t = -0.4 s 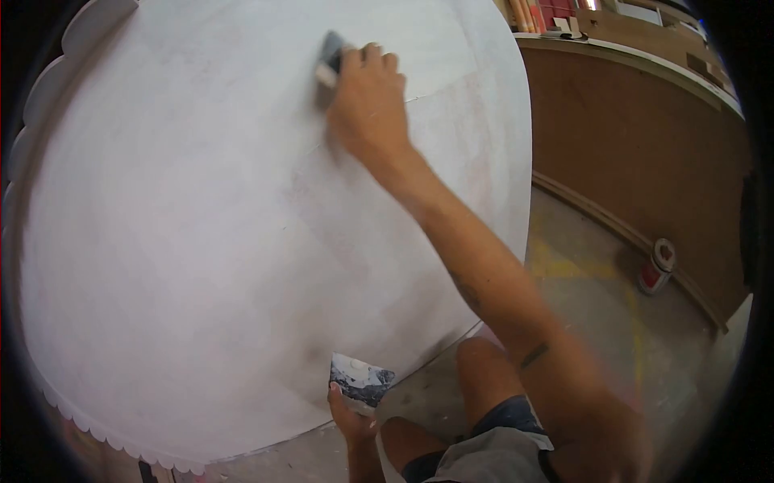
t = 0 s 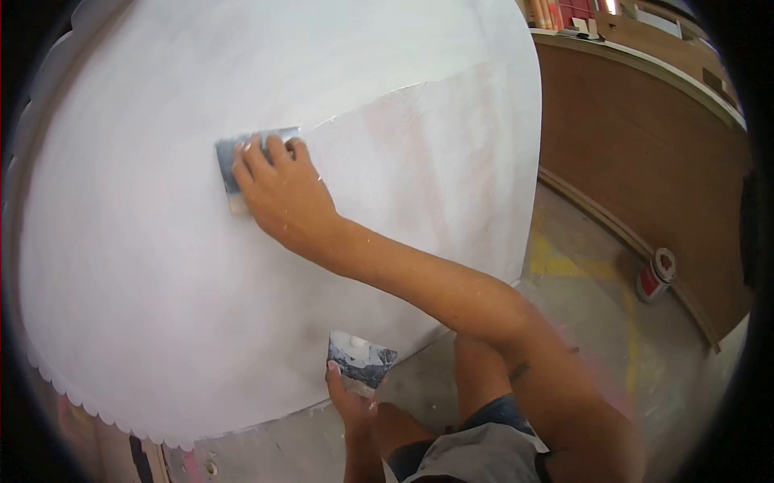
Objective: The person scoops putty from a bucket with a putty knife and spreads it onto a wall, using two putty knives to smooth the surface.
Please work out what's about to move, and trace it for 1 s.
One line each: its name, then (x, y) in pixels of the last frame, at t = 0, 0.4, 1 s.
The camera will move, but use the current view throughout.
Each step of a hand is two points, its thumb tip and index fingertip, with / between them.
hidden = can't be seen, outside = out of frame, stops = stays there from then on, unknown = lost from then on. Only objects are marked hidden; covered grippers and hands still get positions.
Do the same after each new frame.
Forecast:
blue-gray steel putty knife: (252, 163) (480, 25) (298, 72)
right hand: (264, 182)/(253, 148) (475, 44)/(475, 28) (315, 96)/(319, 67)

